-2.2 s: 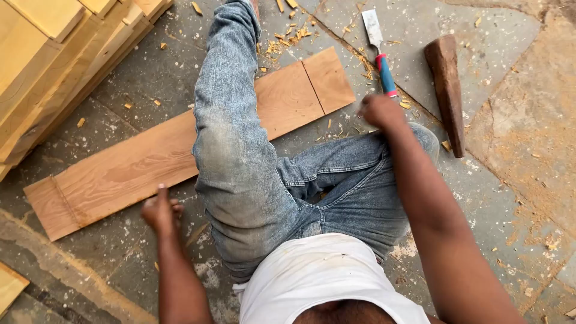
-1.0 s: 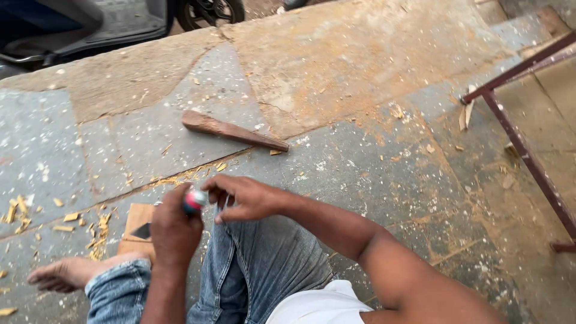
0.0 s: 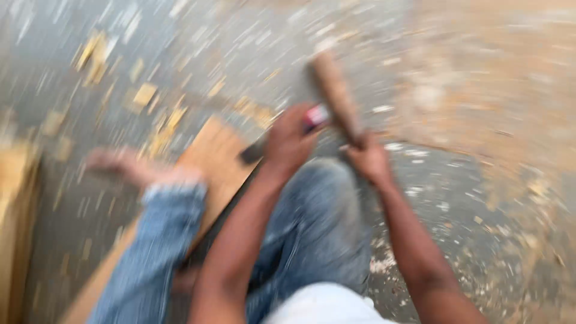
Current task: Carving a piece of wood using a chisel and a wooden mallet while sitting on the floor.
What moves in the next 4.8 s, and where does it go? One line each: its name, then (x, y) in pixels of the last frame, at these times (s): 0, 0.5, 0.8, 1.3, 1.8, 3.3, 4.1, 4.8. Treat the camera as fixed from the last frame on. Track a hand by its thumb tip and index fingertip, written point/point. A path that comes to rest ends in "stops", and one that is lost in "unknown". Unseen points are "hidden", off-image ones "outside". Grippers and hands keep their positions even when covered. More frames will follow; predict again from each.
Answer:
chisel with blue and red handle: (292, 131) (265, 146) (261, 148) (264, 148) (258, 149) (236, 131) (235, 128) (229, 117)
dark wooden mallet: (337, 97) (348, 96) (390, 113) (326, 99) (322, 102) (292, 102) (306, 71) (290, 71)
left hand: (326, 125)/(315, 108) (295, 107)/(291, 99) (298, 109)/(284, 99) (295, 113)/(287, 106) (292, 119)/(283, 112) (267, 94)/(255, 86) (267, 90)/(256, 83) (259, 75)/(244, 67)
right hand: (344, 149)/(359, 143) (359, 150)/(368, 141) (395, 138)/(395, 118) (358, 157)/(350, 104) (352, 155)/(350, 99) (334, 148)/(328, 89) (342, 122)/(337, 62) unknown

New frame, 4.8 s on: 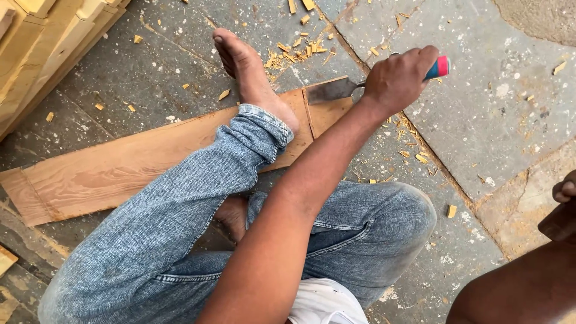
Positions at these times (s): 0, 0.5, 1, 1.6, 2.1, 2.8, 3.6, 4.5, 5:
chisel with blue and red handle: (371, 83) (373, 80) (376, 90) (414, 169) (411, 164) (401, 157) (325, 69) stops
dark wooden mallet: (501, 104) (490, 95) (495, 128) (467, 184) (467, 184) (467, 184) (476, 142) (477, 144) (470, 149)
left hand: (426, 71)/(428, 54) (423, 61)/(427, 50) (434, 80)/(433, 67) (430, 243)/(445, 230) (362, 141)/(347, 107) (386, 194)/(415, 197) (358, 85)/(337, 70) (353, 85)/(336, 67) (353, 85)/(334, 73)

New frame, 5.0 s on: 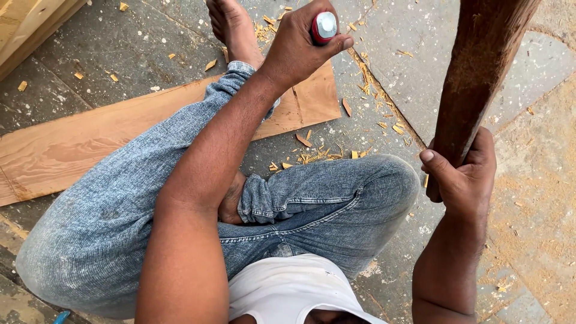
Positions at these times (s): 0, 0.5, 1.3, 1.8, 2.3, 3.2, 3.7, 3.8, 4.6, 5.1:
chisel with blue and red handle: (323, 29) (320, 16) (312, 20) (319, 25) (326, 30) (327, 35) (325, 35) (325, 36) (327, 44) (328, 48)
dark wooden mallet: (475, 76) (465, 74) outside (401, 5) (439, 52) (459, 72) (561, 96) outside (376, 43) (462, 93)
left hand: (354, 43)/(334, 31) (351, 29)/(332, 23) (340, 27)/(324, 24) (337, 34)/(326, 24) (356, 40)/(334, 34) (358, 48)/(336, 41) (356, 46)/(334, 44) (355, 46)/(334, 44) (334, 42)/(326, 42) (360, 62)/(336, 57)
right hand: (427, 150)/(453, 132) (429, 150)/(481, 99) (437, 65)/outside (371, 92)/(395, 13) (389, 130)/(439, 65) (404, 139)/(463, 76) (440, 135)/(553, 55) (438, 129)/(573, 28) (357, 133)/(377, 64) (394, 145)/(457, 83)

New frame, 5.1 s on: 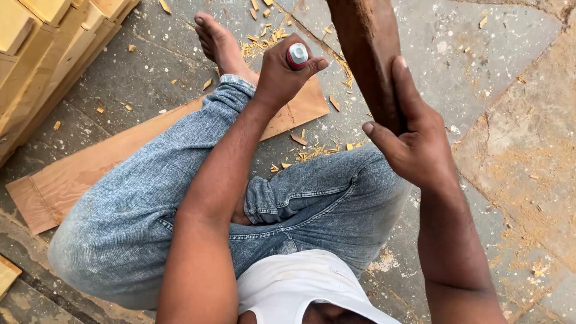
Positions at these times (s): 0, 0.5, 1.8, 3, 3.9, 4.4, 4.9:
chisel with blue and red handle: (297, 57) (294, 60) (289, 66) (293, 61) (290, 67) stops
dark wooden mallet: (371, 56) (369, 63) (354, 49) (351, 73) (317, 47) (300, 40) (327, 47)
left hand: (327, 63)/(305, 63) (325, 67)/(304, 67) (312, 69)/(302, 67) (323, 69)/(304, 69) (319, 69)/(307, 64) (313, 73)/(302, 63) (310, 65)/(300, 64)
right hand: (367, 127)/(402, 58) (366, 127)/(401, 62) (339, 116)/(351, 46) (360, 142)/(388, 75) (344, 117)/(346, 45) (343, 122)/(342, 49) (349, 137)/(366, 78)

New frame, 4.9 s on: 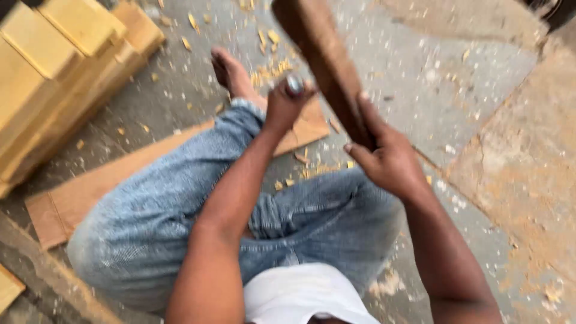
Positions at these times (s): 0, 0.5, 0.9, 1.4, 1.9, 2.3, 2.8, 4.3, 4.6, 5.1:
chisel with blue and red handle: (293, 87) (294, 81) (292, 82) (293, 82) (291, 94) (293, 94) (296, 93) (272, 86) (333, 111) (345, 111)
dark wooden mallet: (326, 65) (357, 93) (359, 95) (359, 92) (296, 76) (283, 76) (327, 82) (379, 81) (415, 92) (426, 123)
long reddish wooden plank: (176, 162) (176, 162) (176, 162) (176, 162) (176, 162) (176, 162) (176, 162) (176, 162) (176, 162) (194, 160)
left hand: (313, 84)/(303, 84) (322, 89)/(301, 89) (321, 90)/(301, 89) (322, 91)/(302, 89) (317, 94)/(305, 90) (311, 101)/(306, 97) (320, 98)/(305, 100) (294, 75)/(282, 82) (356, 128)/(356, 124) (294, 155)/(283, 124)
right hand: (348, 147)/(362, 92) (356, 152)/(381, 96) (356, 152)/(382, 96) (359, 148)/(385, 91) (330, 130)/(324, 90) (329, 134)/(318, 83) (340, 141)/(354, 79) (384, 141)/(400, 97) (417, 136)/(424, 118) (327, 118)/(333, 107)

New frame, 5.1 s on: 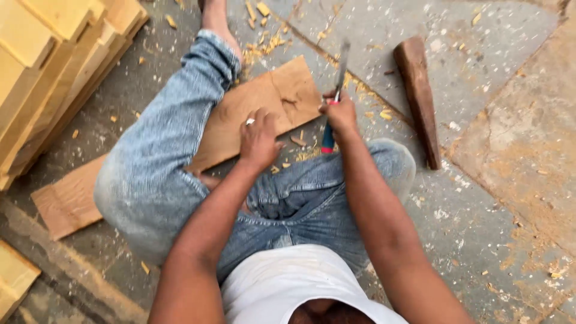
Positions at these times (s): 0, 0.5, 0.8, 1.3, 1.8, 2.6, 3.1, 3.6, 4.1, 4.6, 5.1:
chisel with blue and red handle: (337, 99) (350, 114) (342, 120) (327, 165) (334, 180) (327, 177) (318, 163) (317, 164) (320, 171) (311, 151) (310, 145)
long reddish wooden plank: (184, 148) (176, 161) (169, 149) (187, 155) (189, 153) (191, 151) (184, 153) (184, 152) (180, 152) (179, 145) (183, 144)
left hand: (286, 144)/(273, 113) (267, 138)/(269, 111) (267, 138)/(270, 116) (275, 152)/(273, 120) (276, 151)/(275, 120) (275, 149)/(275, 120) (273, 148)/(276, 119) (275, 145)/(276, 116) (275, 145)/(275, 116) (271, 140)/(271, 110) (271, 136)/(270, 108)
right hand: (319, 107)/(325, 95) (334, 117)/(342, 108) (329, 123)/(340, 117) (335, 194)/(336, 170) (343, 205)/(344, 186) (334, 203)/(335, 187) (321, 186)/(325, 170) (323, 188)/(325, 172) (324, 188)/(326, 171) (319, 179)/(322, 164) (315, 169)/(317, 153)

